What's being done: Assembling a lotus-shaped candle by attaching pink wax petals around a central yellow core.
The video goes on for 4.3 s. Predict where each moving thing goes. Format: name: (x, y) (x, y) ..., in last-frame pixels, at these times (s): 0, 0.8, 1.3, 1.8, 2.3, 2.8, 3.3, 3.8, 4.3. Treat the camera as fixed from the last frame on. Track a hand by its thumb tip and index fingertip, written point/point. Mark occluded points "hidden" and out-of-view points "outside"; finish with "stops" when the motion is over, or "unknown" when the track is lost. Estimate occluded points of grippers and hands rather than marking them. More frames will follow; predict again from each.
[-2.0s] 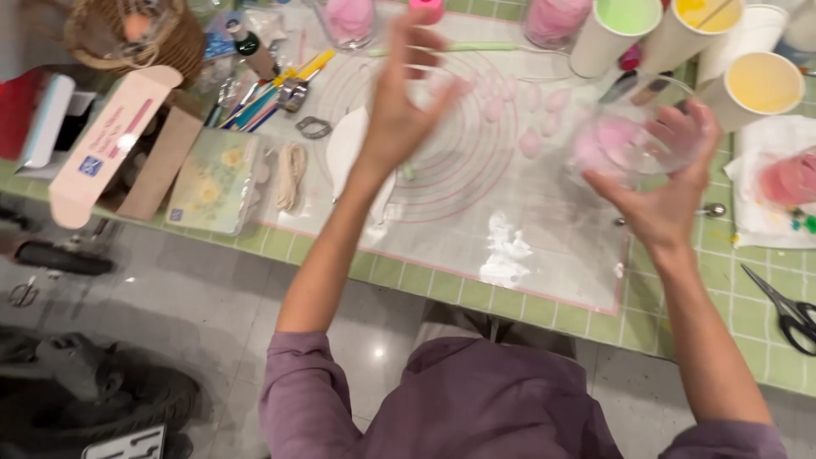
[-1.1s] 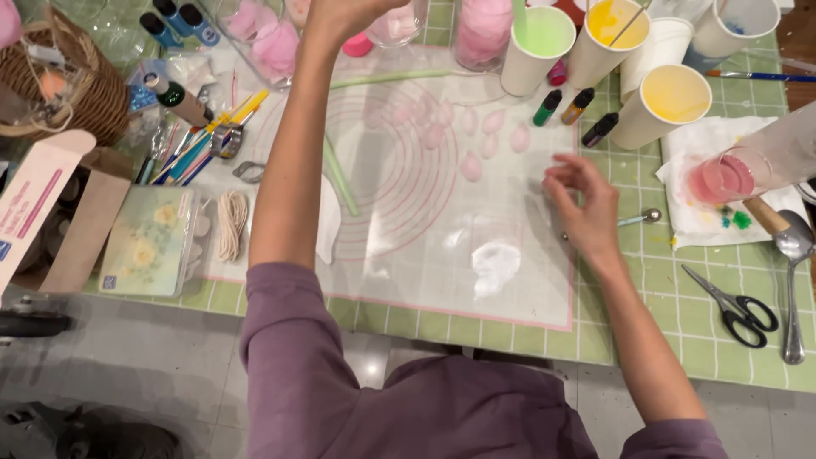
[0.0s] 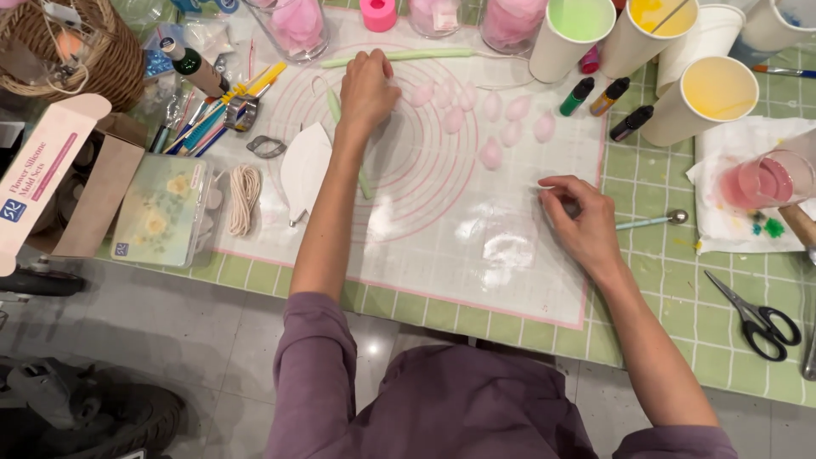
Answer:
bunch of small pink wax petals: (478, 112) (491, 114) (485, 117) (493, 113) (504, 107) (506, 102) (529, 112) (509, 116) (515, 129)
left hand: (388, 89)/(384, 74) (451, 87)/(444, 75) (463, 100)/(463, 77) (455, 113)/(457, 97) (498, 91)/(484, 83) (507, 88)/(505, 66) (527, 110)/(531, 85) (512, 114)/(509, 103) (516, 129)/(510, 126)
right hand: (545, 197)/(544, 185) (534, 204)/(531, 189) (530, 203)/(527, 191) (529, 201)/(526, 188) (535, 198)/(530, 187) (542, 191)/(538, 182) (546, 189)/(542, 180) stops

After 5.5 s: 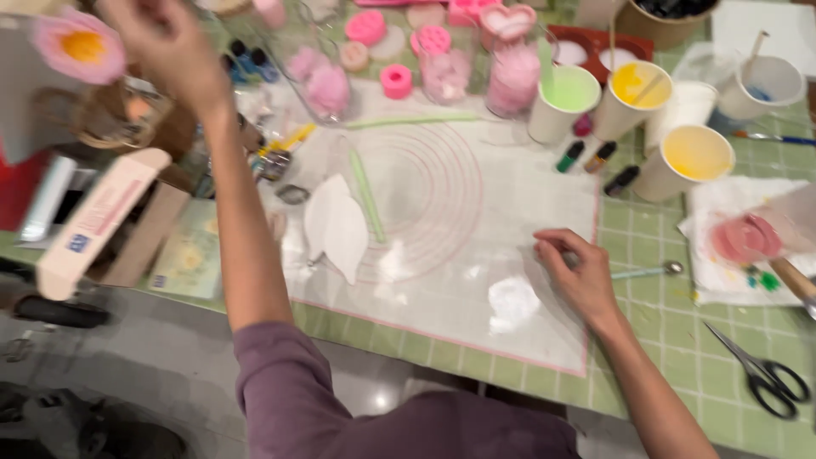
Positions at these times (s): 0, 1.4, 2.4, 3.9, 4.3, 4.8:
pink lotus candle with yellow core: (79, 47) (224, 44) (681, 214) (657, 216) stops
thin wooden skewer: hidden hidden (604, 284) (602, 265) stops
left hand: outside (221, 32)/(212, 33) (606, 241)/(625, 221) (647, 184)/(654, 152) (641, 174)/(646, 147) (650, 181)/(652, 146)
right hand: (543, 245)/(539, 236) (566, 211)/(562, 197) (612, 241)/(669, 194) (603, 224)/(695, 179) (598, 221)/(687, 177) (598, 220)/(685, 176)

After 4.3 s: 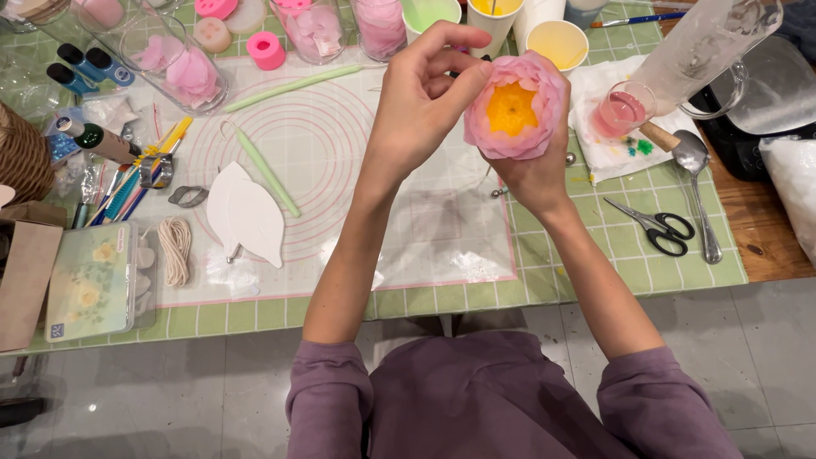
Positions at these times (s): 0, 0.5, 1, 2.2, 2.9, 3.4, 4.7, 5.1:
pink lotus candle with yellow core: (514, 107) (515, 106) (531, 93) (459, 95) (460, 78) (466, 83) (388, 43) (390, 42)
thin wooden skewer: (487, 173) (486, 170) hidden (509, 181) (500, 188) (502, 201) (442, 117) (446, 121)
left hand: (485, 69)/(484, 43) (492, 73)/(487, 40) (528, 171)/(507, 17) (492, 150)/(400, 39) (481, 110)/(426, 6) (510, 146)/(416, 20) (392, 59)/outside (359, 31)/(395, 14)
right hand: (473, 131)/(532, 65) (474, 130)/(531, 65) (490, 134)/(500, 76) (487, 140)/(481, 136) (481, 132)/(470, 135) (488, 134)/(482, 131) (456, 159)/(457, 160) (466, 165)/(465, 167)

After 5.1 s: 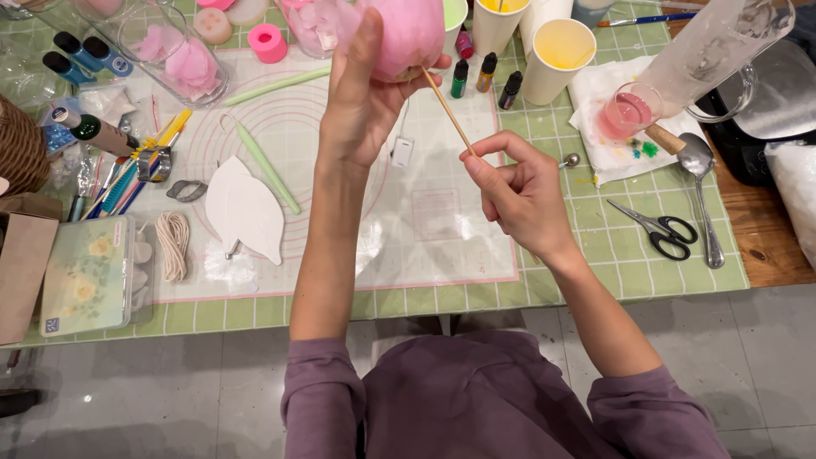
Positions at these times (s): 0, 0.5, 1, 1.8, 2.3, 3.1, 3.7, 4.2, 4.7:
pink lotus candle with yellow core: (398, 34) (404, 36) (409, 35) (456, 46) (493, 76) (532, 135) (518, 173) (506, 172) (439, 128)
thin wooden skewer: (453, 117) (459, 119) (466, 123) (567, 86) (560, 106) (592, 96) (575, 116) (571, 122) hidden
left hand: (367, 22)/(403, 6) (381, 9)/(423, 15) (399, 23)/(419, 3) (447, 32)/(473, 24) (509, 84)/(491, 55) (559, 206)/(510, 78) (517, 231)/(484, 108) (527, 235)/(499, 112) (462, 165)/(444, 75)
right hand: (472, 163)/(470, 165) (478, 167)/(478, 165) (485, 173)/(485, 171) (503, 127)/(536, 131) (508, 118)/(542, 129) (556, 127)/(501, 109) (535, 155)/(492, 139) (548, 146)/(488, 143) (525, 148)/(482, 162)

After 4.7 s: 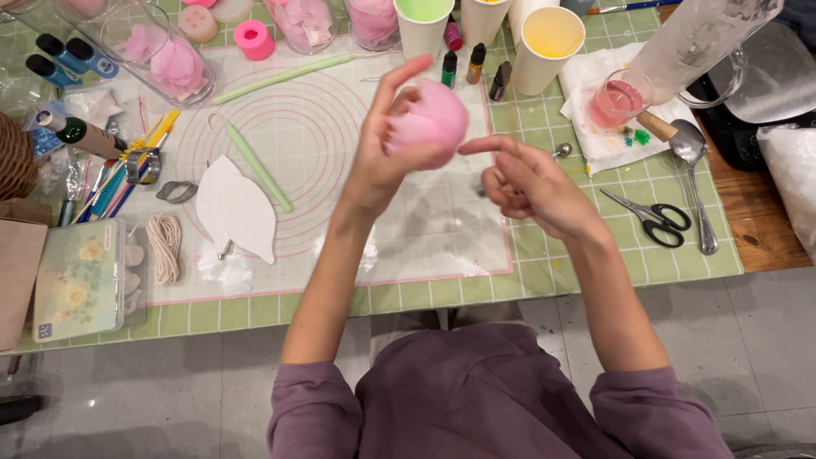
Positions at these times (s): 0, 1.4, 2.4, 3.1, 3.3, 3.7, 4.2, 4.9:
pink lotus candle with yellow core: (427, 124) (296, 86) (358, 87) (373, 94) (378, 92) (503, 187) (526, 206) (514, 140)
left hand: (451, 160)/(430, 69) (267, 102)/(284, 19) (360, 108)/(353, 28) (385, 134)/(390, 47) (397, 140)/(394, 48) (496, 248)/(488, 153) (512, 284)/(511, 203) (503, 201)/(495, 149)
right hand: (515, 141)/(472, 157) (329, 179)/(319, 165) (457, 175)/(441, 150) (458, 176)/(443, 154) (453, 175)/(441, 156) (495, 203)/(497, 141) (506, 210)/(507, 151) (516, 197)/(521, 123)

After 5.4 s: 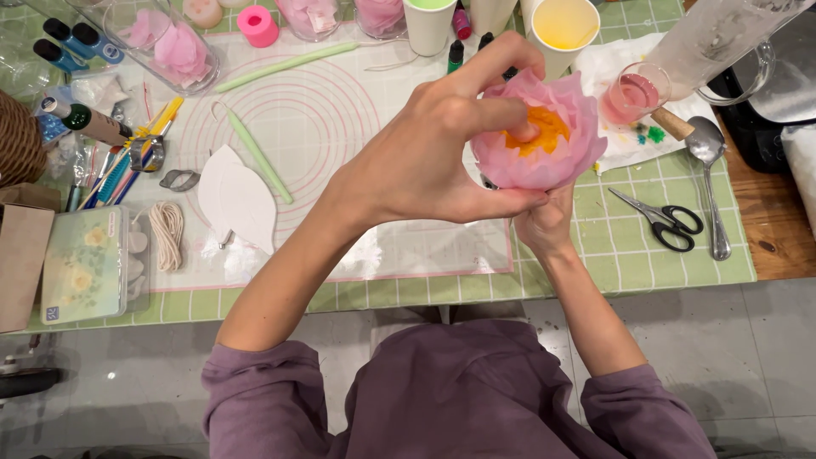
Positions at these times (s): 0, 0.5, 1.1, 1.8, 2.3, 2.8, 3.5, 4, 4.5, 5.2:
pink lotus candle with yellow core: (537, 131) (536, 137) (501, 111) (514, 69) (522, 51) (547, 82) (510, 86) (525, 117) (522, 84) (541, 107)
large pale pink wax petal: hidden hidden hidden hidden hidden hidden hidden (499, 40) (399, 52) (518, 45)
left hand: (527, 197)/(514, 141) (521, 201)/(517, 145) (531, 175)/(465, 37) (546, 126)/(474, 3) (538, 94)/outside unknown
right hand: (540, 198)/(544, 113) (522, 175)/(527, 119) (487, 144)/(483, 118) (481, 129)/(514, 61) (581, 38)/(508, 11) (593, 48)/(515, 41) (584, 50)/(498, 43) (606, 98)/(514, 74) (595, 57)/(503, 52) (625, 87)/(525, 79)

